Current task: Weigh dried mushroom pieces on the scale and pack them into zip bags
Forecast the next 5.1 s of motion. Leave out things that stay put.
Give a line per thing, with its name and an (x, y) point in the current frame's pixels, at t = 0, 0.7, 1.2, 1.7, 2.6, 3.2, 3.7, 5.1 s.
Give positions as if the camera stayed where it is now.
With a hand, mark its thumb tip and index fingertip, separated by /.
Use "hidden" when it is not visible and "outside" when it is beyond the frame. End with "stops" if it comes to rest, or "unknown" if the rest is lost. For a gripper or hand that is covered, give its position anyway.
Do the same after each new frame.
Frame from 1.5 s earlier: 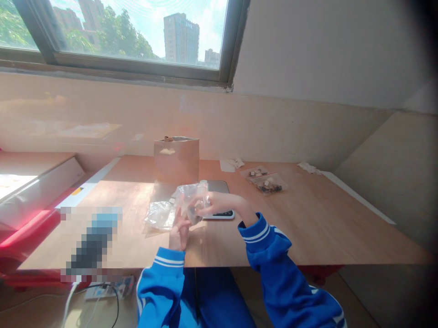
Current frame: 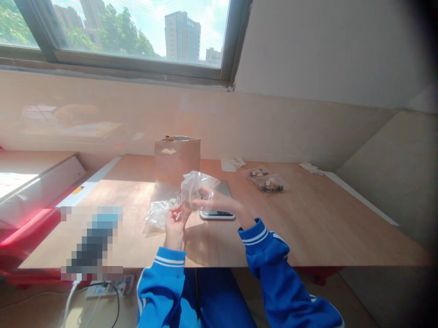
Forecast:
clear zip bag with red seal: (198, 191) (169, 196) (169, 196) (169, 196) (172, 197) (176, 194) (182, 196) (202, 225)
bunch of dried mushroom pieces: (198, 196) (200, 186) (193, 126) (181, 135) (176, 143) (173, 144) hidden hidden
left hand: (190, 211)/(182, 207) (168, 210)/(166, 212) (169, 211)/(167, 213) (170, 212)/(168, 214) (170, 212)/(168, 213) (175, 210)/(171, 212) (177, 211)/(172, 212) (182, 202)/(181, 207)
right hand: (194, 205)/(190, 197) (198, 191)/(198, 189) (188, 129)/(191, 128) (182, 142)/(180, 133) (169, 149)/(179, 150) (173, 147)/(180, 147) (176, 150)/(180, 149) (210, 197)/(206, 199)

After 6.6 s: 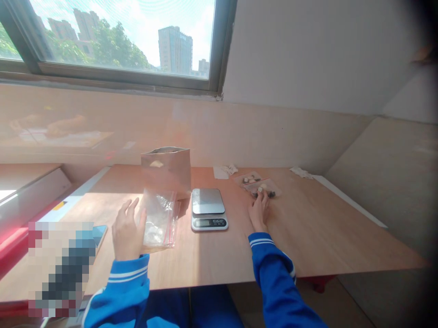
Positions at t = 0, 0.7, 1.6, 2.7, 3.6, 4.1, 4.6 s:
clear zip bag with red seal: (159, 220) (155, 234) stops
clear zip bag with red seal: (263, 189) (265, 195) (206, 220) (199, 236) (210, 235) (191, 233) (197, 240)
bunch of dried mushroom pieces: (266, 192) (266, 198) (207, 242) (198, 252) (210, 242) (187, 250) (190, 249)
left hand: (145, 210)/(140, 200) (166, 219)/(163, 208) (199, 225)/(192, 229) (192, 225)/(188, 239) (176, 221)/(184, 231) (172, 220)/(191, 214) (181, 221)/(189, 211)
right hand: (256, 201)/(257, 191) (258, 201)/(257, 198) (206, 218)/(208, 226) (196, 230)/(191, 242) (234, 216)/(229, 234) (219, 213)/(224, 213) (191, 228)/(190, 215)

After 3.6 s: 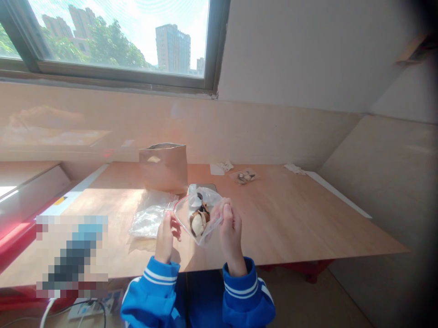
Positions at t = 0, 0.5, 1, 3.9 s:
clear zip bag with red seal: (199, 215) (185, 218) (190, 223) (179, 217)
bunch of dried mushroom pieces: (199, 220) (181, 233) (183, 230) (183, 223)
left hand: (172, 212)/(180, 222) (168, 211)/(187, 206) (177, 211)/(184, 203) (179, 224)/(172, 217)
right hand: (225, 204)/(220, 221) (212, 203)/(217, 204) (186, 217)/(185, 206) (189, 216)/(192, 211)

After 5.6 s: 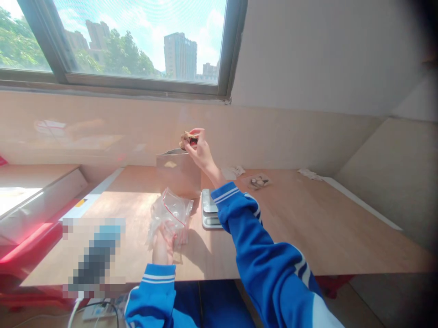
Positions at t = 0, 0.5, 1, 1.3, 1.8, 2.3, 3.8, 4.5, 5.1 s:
bunch of dried mushroom pieces: (190, 138) (183, 147) (178, 148) (178, 152) (175, 157) hidden hidden hidden hidden
single dark dried mushroom piece: hidden (177, 208) (177, 208) (177, 208) (177, 208) (177, 208) (177, 208) (177, 207) (186, 147)
right hand: (185, 142)/(190, 135) (179, 151)/(181, 145) (174, 150)/(175, 148) (175, 156)/(177, 155) (177, 158)/(177, 158) (172, 156)/(181, 165) (184, 166)/(179, 160) (175, 215)/(174, 209) (190, 149)/(187, 143)

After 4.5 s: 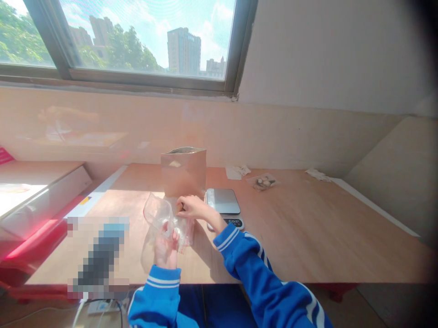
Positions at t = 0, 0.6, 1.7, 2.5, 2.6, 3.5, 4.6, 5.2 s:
clear zip bag with red seal: (159, 220) (159, 220) hidden hidden (181, 218) (180, 218) (176, 217) (178, 222)
clear zip bag with red seal: (264, 182) (264, 182) (264, 182) (264, 182) (264, 182) (264, 182) (264, 213) (222, 227)
bunch of dried mushroom pieces: (264, 182) (264, 182) (264, 182) (264, 182) (264, 182) (264, 182) (268, 217) (225, 233)
single dark dried mushroom piece: (181, 207) (192, 145) hidden hidden hidden hidden hidden hidden
right hand: (180, 215)/(179, 209) (196, 147)/(193, 141) (192, 157)/(190, 159) (228, 183)/(219, 190) (212, 202)/(205, 204) (258, 191)/(259, 182) (280, 205)/(276, 204) (243, 208)/(245, 211)

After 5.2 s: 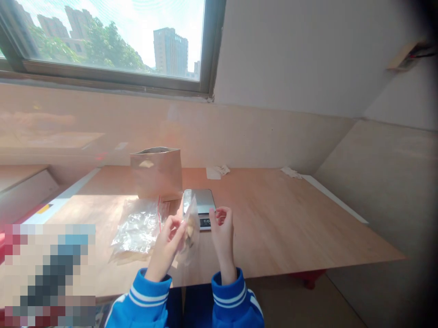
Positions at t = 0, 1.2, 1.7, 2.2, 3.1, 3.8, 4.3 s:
clear zip bag with red seal: (188, 230) (189, 224) (199, 225) (182, 223) (190, 222) (183, 220) (146, 212)
bunch of dried mushroom pieces: (189, 236) (185, 225) (193, 228) (191, 226) (190, 223) (188, 222) (197, 220)
left hand: (187, 223)/(182, 231) (170, 222)/(164, 238) (176, 223)/(191, 215) unknown
right hand: (211, 210)/(215, 212) (210, 216)/(214, 228) (223, 210)/(215, 225) (196, 221)/(193, 219) (186, 228)/(189, 214) (194, 219)/(198, 212) (197, 216)/(200, 211)

